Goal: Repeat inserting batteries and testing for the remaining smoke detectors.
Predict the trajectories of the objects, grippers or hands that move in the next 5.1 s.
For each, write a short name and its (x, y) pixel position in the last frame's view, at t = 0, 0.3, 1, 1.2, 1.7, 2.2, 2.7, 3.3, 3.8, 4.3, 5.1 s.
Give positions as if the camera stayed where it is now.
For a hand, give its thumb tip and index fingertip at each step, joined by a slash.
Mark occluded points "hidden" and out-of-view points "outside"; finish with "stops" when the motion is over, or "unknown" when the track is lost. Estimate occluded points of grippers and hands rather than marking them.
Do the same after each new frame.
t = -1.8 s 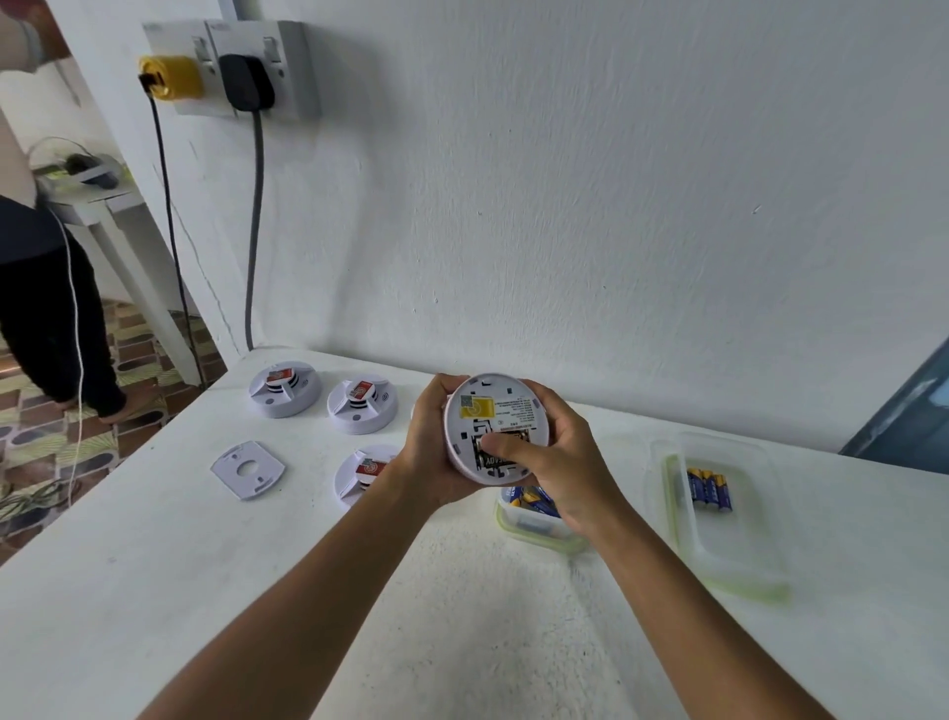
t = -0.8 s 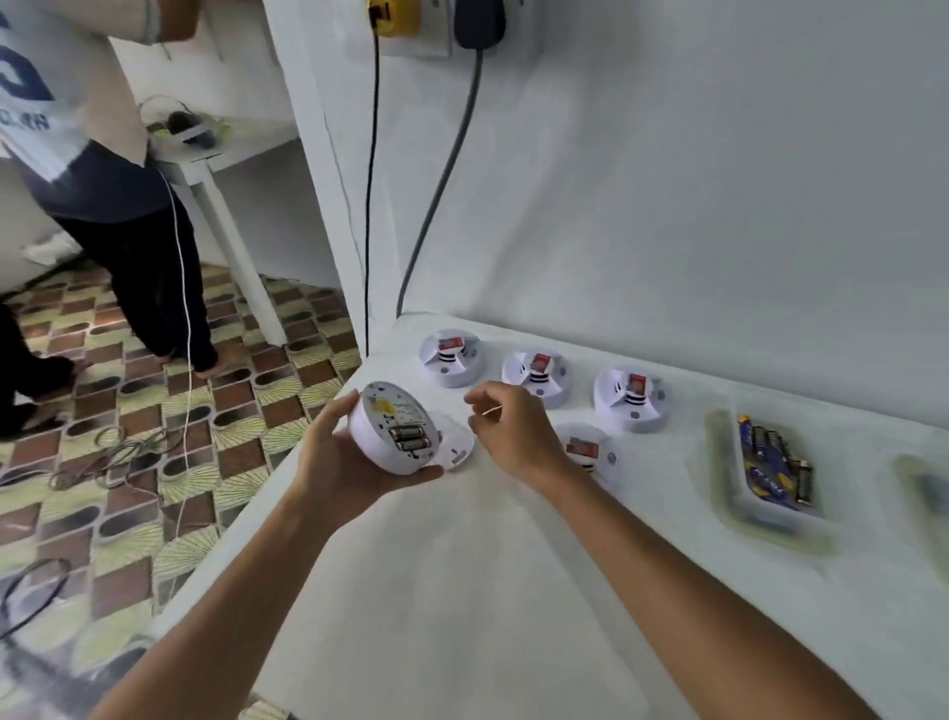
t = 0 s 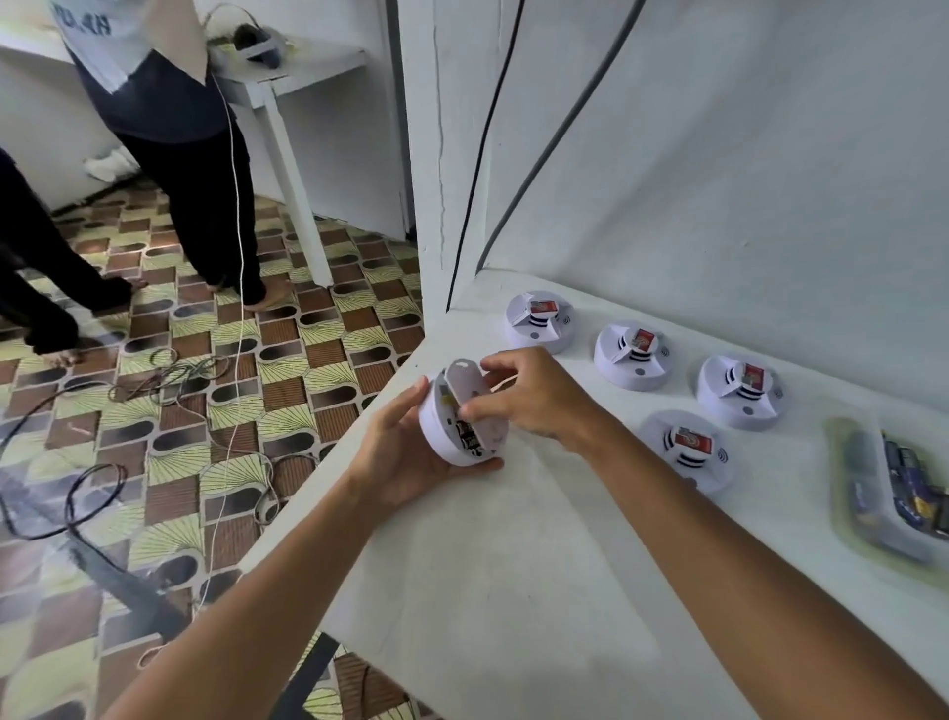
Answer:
white round smoke detector: (457, 420) (456, 419) (475, 428) (511, 439) (553, 472) stops
white plastic mounting plate: (477, 404) (469, 413) (494, 430) hidden hidden hidden hidden hidden hidden hidden hidden
left hand: (449, 381)/(492, 384) (452, 382)/(492, 386) (490, 399)/(506, 391) (539, 424)/(524, 379) (510, 464)/(508, 423) (510, 468)/(516, 442) stops
right hand: (459, 416)/(479, 390) (449, 425)/(467, 401) (496, 391)/(485, 401) (559, 414)/(528, 392) (574, 514)/(576, 437) (555, 516)/(579, 441) (553, 516)/(580, 440) (553, 516)/(578, 439) (555, 514)/(579, 438) (591, 513)/(581, 437) (587, 509)/(580, 435)

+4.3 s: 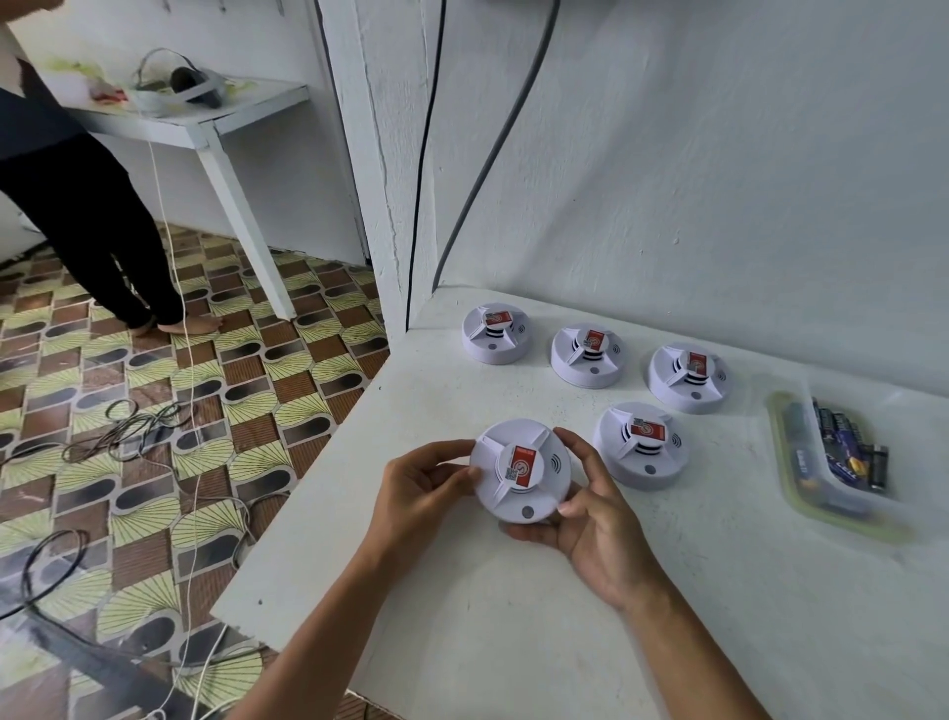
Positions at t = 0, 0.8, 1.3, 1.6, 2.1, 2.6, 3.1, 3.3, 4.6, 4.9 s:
white round smoke detector: (520, 471) (521, 469) (521, 468) (520, 469) (521, 469) (520, 468) (520, 469) (520, 468) (517, 409) (516, 414)
left hand: (478, 470)/(481, 446) (477, 469)/(480, 447) (474, 469)/(480, 447) (476, 468)/(480, 446) (478, 469)/(480, 447) (477, 468)/(480, 446) (476, 468)/(479, 447) (476, 467)/(479, 446) (531, 449)/(515, 377) (532, 452)/(517, 371)
right hand: (557, 509)/(542, 438) (553, 507)/(540, 437) (552, 506)/(539, 436) (551, 508)/(540, 438) (550, 507)/(540, 439) (547, 503)/(538, 438) (544, 499)/(539, 437) (544, 499)/(539, 437) (608, 462)/(625, 401) (604, 463)/(621, 404)

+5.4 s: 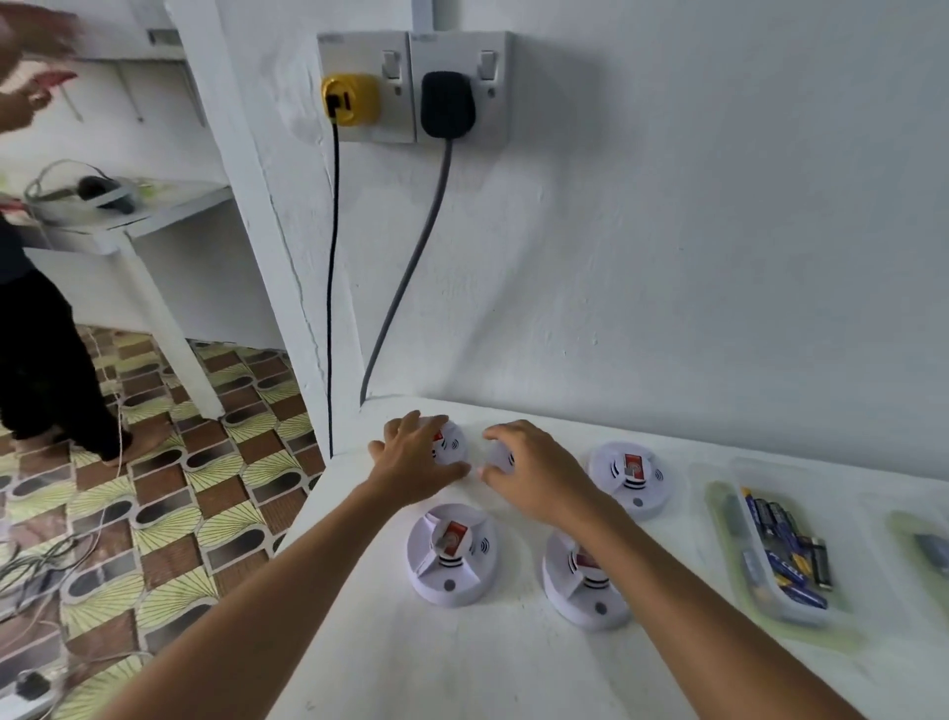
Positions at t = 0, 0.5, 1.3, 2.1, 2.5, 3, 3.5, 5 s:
white round smoke detector: (442, 444) (432, 419) (449, 438) (337, 455) (375, 452) (842, 441) outside (941, 495)
white plastic mounting plate: hidden (442, 417) (459, 436) (414, 457) (429, 475) stops
black AA battery: hidden hidden hidden (343, 466) (395, 464) outside outside outside
black AA battery: hidden hidden hidden (356, 475) (399, 472) (884, 474) outside outside
left hand: (467, 464)/(444, 416) (418, 379)/(451, 393) (436, 394)/(475, 415) (298, 425)/(350, 427) (340, 422)/(386, 420) (832, 406)/(874, 423) outside (947, 453)/(945, 459)
right hand: (479, 461)/(483, 423) (461, 419)/(472, 390) (441, 471)/(471, 414) (415, 457)/(412, 430) (447, 444)/(439, 434) (875, 486)/(858, 449) outside outside

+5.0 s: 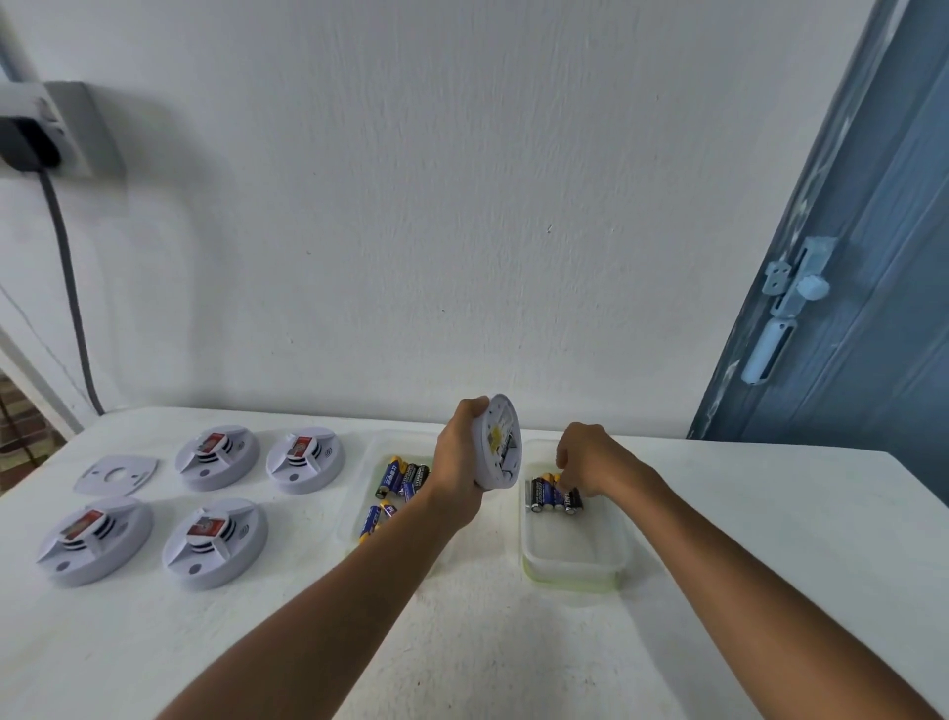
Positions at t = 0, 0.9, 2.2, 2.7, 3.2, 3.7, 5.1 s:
white round smoke detector: (497, 442) (483, 450) (471, 454) (455, 456) (341, 434) (301, 448) (304, 430)
black AA battery: (507, 456) (501, 463) (552, 513) (538, 529) (570, 499) stops
blue and yellow AA battery: hidden hidden hidden hidden hidden (376, 493) (322, 444)
left hand: (485, 406)/(506, 412) (469, 414)/(509, 425) (456, 416)/(484, 426) (435, 416)/(467, 426) (315, 401)/(355, 402) (280, 414)/(313, 416) (275, 400)/(317, 397)
right hand: (565, 487)/(567, 466) (498, 468)/(494, 434) (549, 480)/(554, 484) (562, 511)/(549, 511) (412, 478)/(397, 477) (386, 489)/(380, 479) (378, 450)/(357, 431)

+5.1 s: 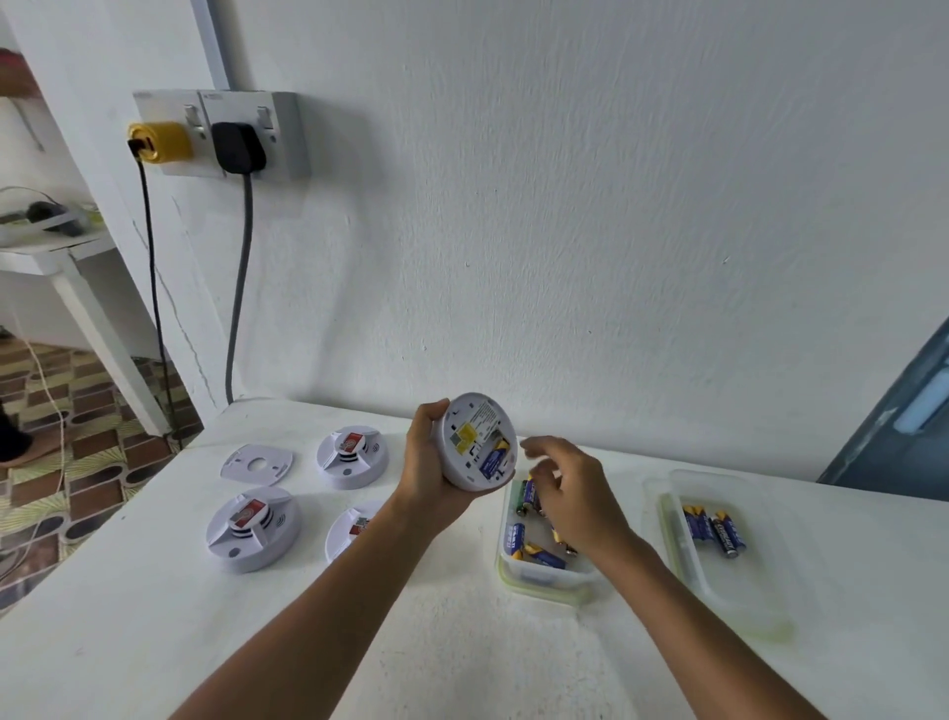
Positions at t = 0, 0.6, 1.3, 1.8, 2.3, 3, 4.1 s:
white round smoke detector: (476, 442) (459, 454) (474, 450) (483, 448) (473, 454) (470, 461) (491, 487)
blue and yellow AA battery: (494, 459) (477, 471) (487, 452) (492, 460) (479, 467) (476, 473) (498, 499)
blue and yellow AA battery: (544, 557) (527, 479) (492, 466) (497, 473) (480, 482) (478, 490) (510, 520)
left hand: (449, 410)/(490, 410) (440, 421)/(471, 424) (452, 413)/(492, 422) (462, 405)/(511, 423) (450, 407)/(502, 427) (449, 413)/(499, 431) (469, 441)/(522, 458)
right hand: (543, 469)/(518, 447) (529, 487)/(516, 471) (481, 461)/(504, 430) (493, 434)/(488, 418) (479, 470)/(485, 423) (480, 477)/(484, 431) (507, 503)/(495, 463)

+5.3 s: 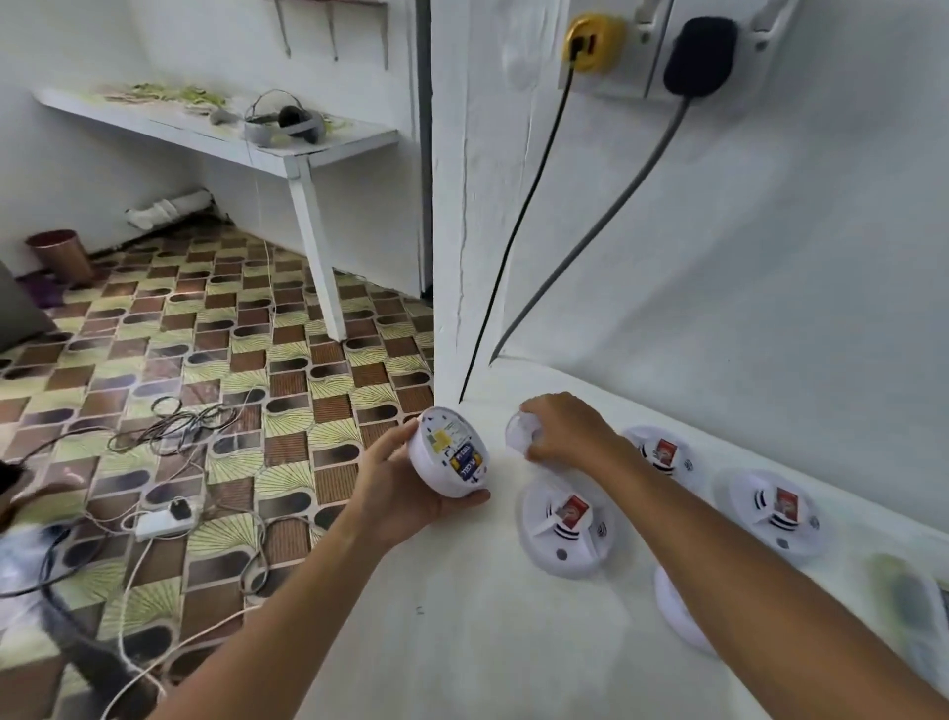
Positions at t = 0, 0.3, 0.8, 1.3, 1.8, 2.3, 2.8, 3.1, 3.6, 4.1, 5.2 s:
white round smoke detector: (448, 453) (439, 478) (430, 494) (431, 494) (434, 500) (429, 533) (463, 600) (476, 613) stops
white plastic mounting plate: (523, 432) (467, 447) (443, 485) (442, 484) (444, 491) (447, 535) hidden hidden hidden hidden hidden
blue and yellow AA battery: (463, 456) (452, 483) hidden hidden hidden hidden hidden hidden hidden hidden hidden
blue and yellow AA battery: (470, 466) (460, 495) hidden hidden hidden hidden hidden hidden hidden hidden hidden
left hand: (440, 428)/(477, 430) (426, 444)/(471, 444) (419, 458)/(466, 457) (422, 460)/(466, 456) (424, 468)/(469, 460) (439, 513)/(467, 479) (412, 546)/(433, 509) (438, 614)/(414, 546) (439, 628)/(425, 570) (436, 628)/(428, 575) (433, 618)/(431, 575)
right hand: (537, 448)/(529, 424) (449, 461)/(459, 403) (425, 499)/(442, 480) (423, 501)/(449, 478) (425, 500)/(457, 479) (441, 520)/(437, 499) (508, 551)/(462, 556) (504, 629)/(488, 555) (466, 678)/(497, 559) stops

